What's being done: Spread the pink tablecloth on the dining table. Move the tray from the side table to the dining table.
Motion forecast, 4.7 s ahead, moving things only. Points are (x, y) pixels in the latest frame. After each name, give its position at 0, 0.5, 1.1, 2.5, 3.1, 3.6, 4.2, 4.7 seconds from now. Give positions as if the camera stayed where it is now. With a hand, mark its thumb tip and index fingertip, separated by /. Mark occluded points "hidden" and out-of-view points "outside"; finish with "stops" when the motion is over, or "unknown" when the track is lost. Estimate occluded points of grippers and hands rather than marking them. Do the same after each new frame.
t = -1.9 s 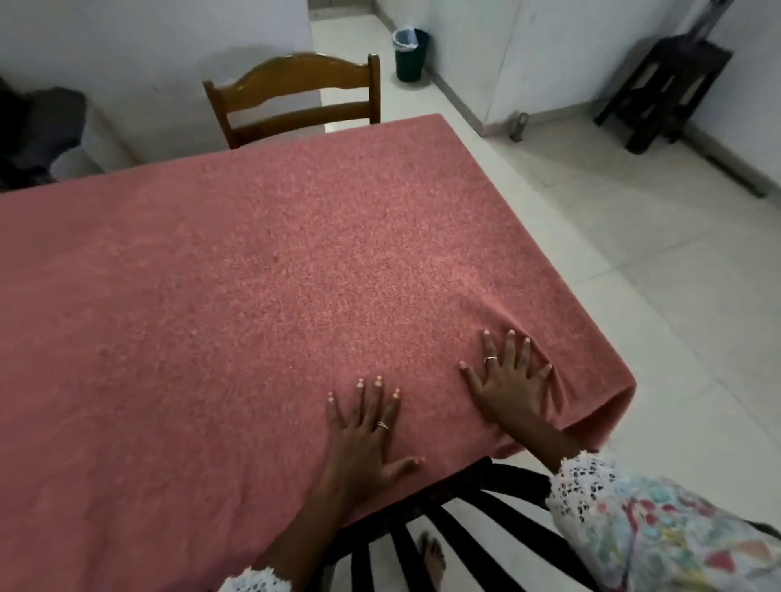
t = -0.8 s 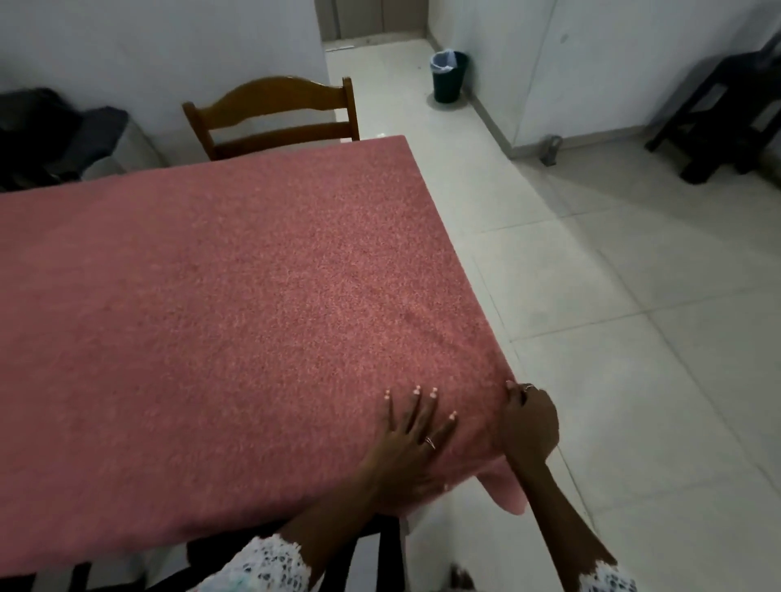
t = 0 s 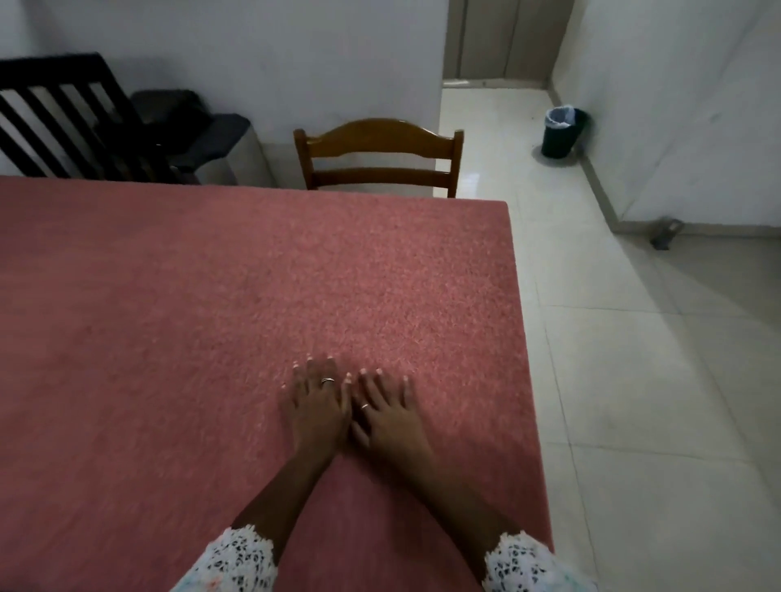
pink tablecloth: (256, 366) (278, 296) (239, 306) hidden (288, 387) (156, 276) stops
left hand: (345, 373)/(323, 354) (367, 271)/(334, 260) (351, 306)/(328, 307) unknown
right hand: (371, 404)/(380, 379) (381, 249)/(378, 233) (361, 252)/(351, 236) unknown

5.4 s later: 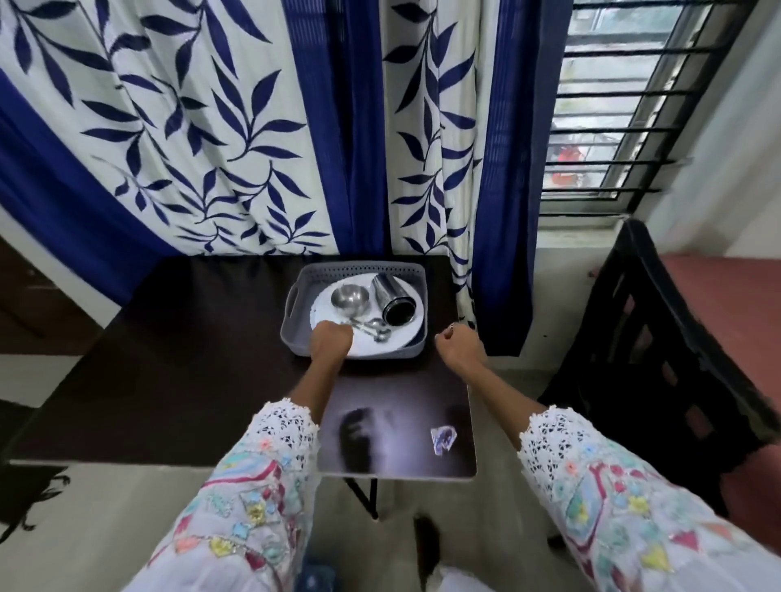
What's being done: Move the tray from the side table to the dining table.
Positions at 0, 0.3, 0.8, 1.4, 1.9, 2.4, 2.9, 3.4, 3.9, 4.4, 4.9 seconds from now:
grey plastic tray: (356, 311) (356, 311) (363, 312) (376, 360) (390, 380) (555, 449) hidden hidden hidden hidden hidden
stack of white plates: (366, 316) (366, 316) (366, 309) (381, 358) (394, 381) (564, 456) hidden hidden hidden hidden hidden
steel tumbler: (393, 299) (393, 299) (395, 303) (418, 353) (431, 384) (625, 474) hidden hidden hidden hidden hidden
small steel bowl: (350, 299) (350, 299) (351, 298) (366, 345) (383, 364) (540, 405) hidden hidden hidden hidden hidden
bunch of steel spoons: (370, 328) (370, 328) (371, 327) (388, 381) (395, 409) (546, 495) hidden hidden hidden hidden hidden
left hand: (346, 325)/(344, 335) (335, 273)/(332, 282) (305, 285)/(293, 296) (303, 322)/(303, 343) (323, 320)/(337, 336) (478, 310)/(465, 326) outside unknown
right hand: (443, 335)/(442, 343) (427, 281)/(437, 295) (426, 300)/(434, 302) (451, 355)/(457, 366) (480, 366)/(468, 387) outside/(768, 571) unknown

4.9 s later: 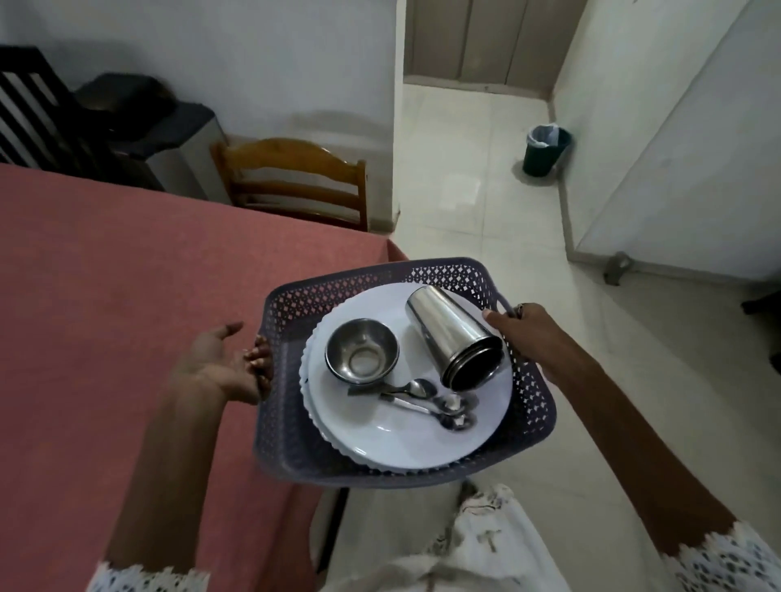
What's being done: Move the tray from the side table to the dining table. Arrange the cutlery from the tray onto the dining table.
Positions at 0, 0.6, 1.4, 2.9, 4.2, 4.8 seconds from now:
grey plastic tray: (403, 375) (421, 209) (334, 119) (51, 171) outside outside
stack of white plates: (406, 377) (428, 203) (336, 111) (49, 162) outside outside
steel tumbler: (453, 336) (457, 135) (335, 46) outside outside outside
small steel bowl: (362, 352) (395, 190) (314, 102) (17, 156) outside outside
bunch of steel spoons: (421, 402) (443, 213) (349, 114) (55, 157) outside outside
left hand: (251, 323)/(253, 343) (321, 187)/(335, 191) (273, 104)/(288, 99) (29, 165)/(31, 139) outside outside
right hand: (481, 310)/(497, 329) (457, 136)/(479, 135) (327, 59)/(340, 58) outside outside outside

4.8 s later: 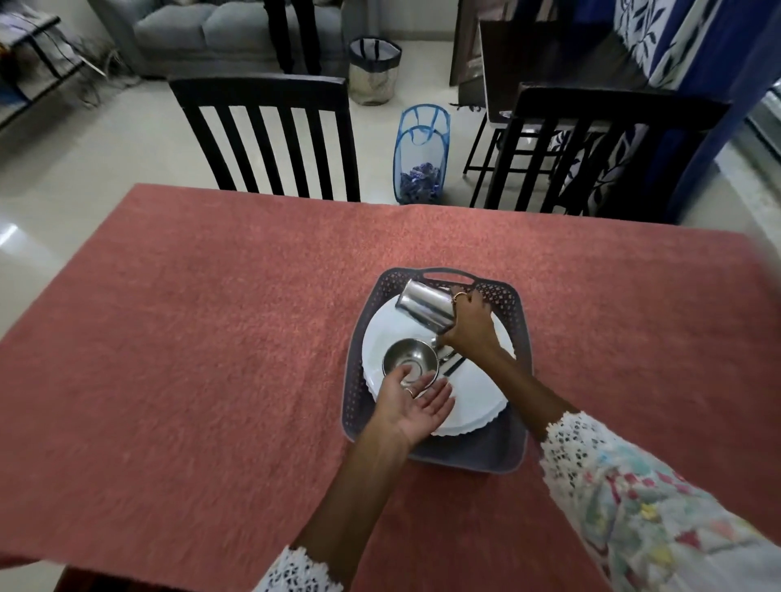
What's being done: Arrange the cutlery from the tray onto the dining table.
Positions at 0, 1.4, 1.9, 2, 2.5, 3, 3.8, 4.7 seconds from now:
steel tumbler: (430, 306) (741, 557) (574, 572) stops
steel tumbler: hidden (544, 446) (551, 438) (553, 437) (580, 360) (580, 206) (532, 219) (532, 219)
steel tumbler: hidden hidden hidden hidden hidden (492, 244) (417, 214) (355, 211)
left hand: (420, 364)/(440, 376) (519, 425)/(537, 429) (521, 410)/(543, 429) (523, 409)/(544, 427) (536, 320)/(576, 348) (467, 234)/(488, 244) (383, 203)/(408, 218) (275, 259)/(297, 255)
right hand: (434, 342)/(453, 295) (673, 532)/(723, 541) (533, 588)/(589, 583) outside (598, 339)/(632, 309) (580, 188)/(616, 180) (415, 195)/(423, 173) (340, 208)/(359, 181)

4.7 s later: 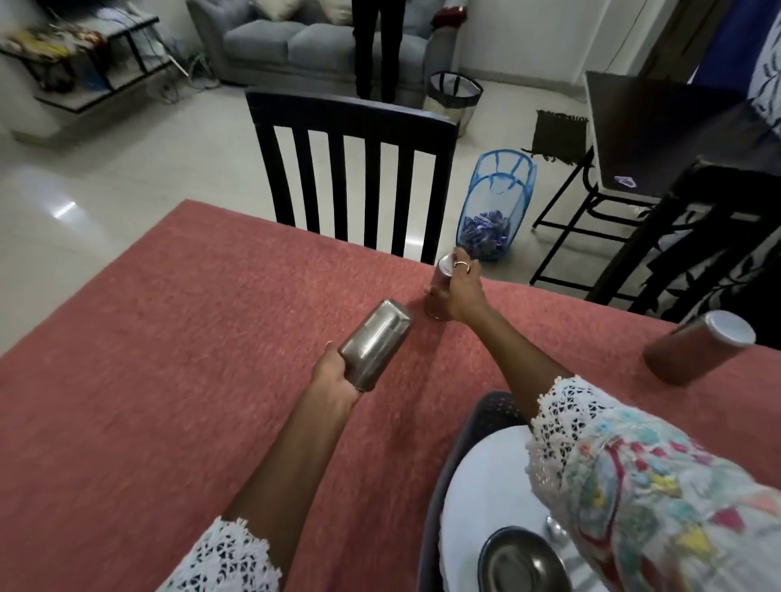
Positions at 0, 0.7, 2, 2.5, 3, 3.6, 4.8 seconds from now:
steel tumbler: (375, 344) outside outside stops
small steel bowl: (522, 564) (522, 564) outside outside outside outside outside
small steel bowl: hidden hidden hidden outside outside outside (739, 437)
left hand: (331, 340)/(362, 342) outside outside outside outside outside outside/(739, 443)
right hand: (427, 283)/(457, 250) outside outside outside outside outside (733, 420)/(733, 422)

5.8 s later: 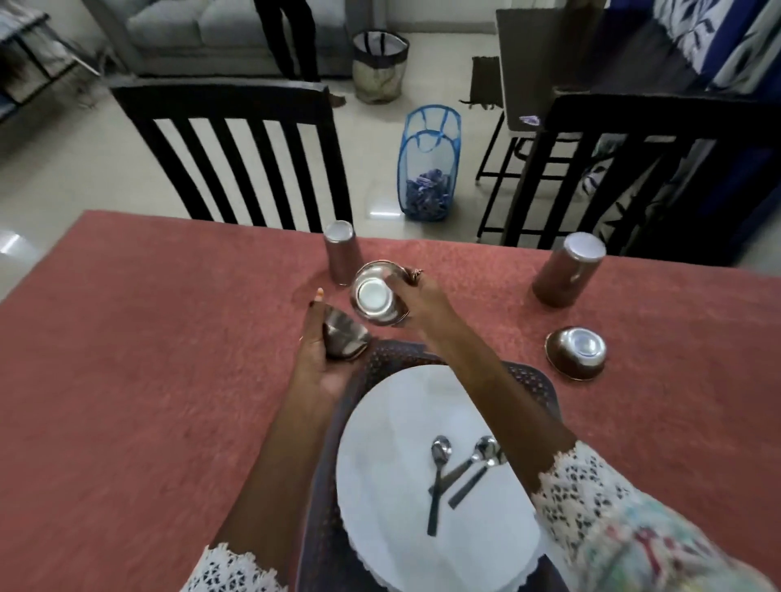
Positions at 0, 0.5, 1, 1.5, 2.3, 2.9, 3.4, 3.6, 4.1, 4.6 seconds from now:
small steel bowl: (379, 293) (340, 327) (333, 330) stops
small steel bowl: (343, 333) (270, 403) (226, 483) outside outside stops
steel spoon: hidden hidden hidden hidden hidden hidden hidden (432, 473) outside outside
bunch of steel spoons: (460, 474) (460, 474) (460, 474) (460, 474) (475, 448) (432, 474) (412, 531) (430, 540) outside outside
left hand: (327, 294)/(343, 313) (253, 367)/(265, 376) (155, 444)/(230, 443) (101, 557)/(195, 561) (216, 503)/(291, 502) (377, 441)/(405, 458) (391, 455)/(431, 481) (412, 467)/(448, 491) (559, 582)/outside outside
right hand: (372, 281)/(379, 280) (335, 317)/(360, 314) (234, 507)/(232, 482) outside (417, 459)/(441, 423) (424, 476)/(440, 436) (404, 481)/(412, 490) (439, 478)/(441, 489) outside outside

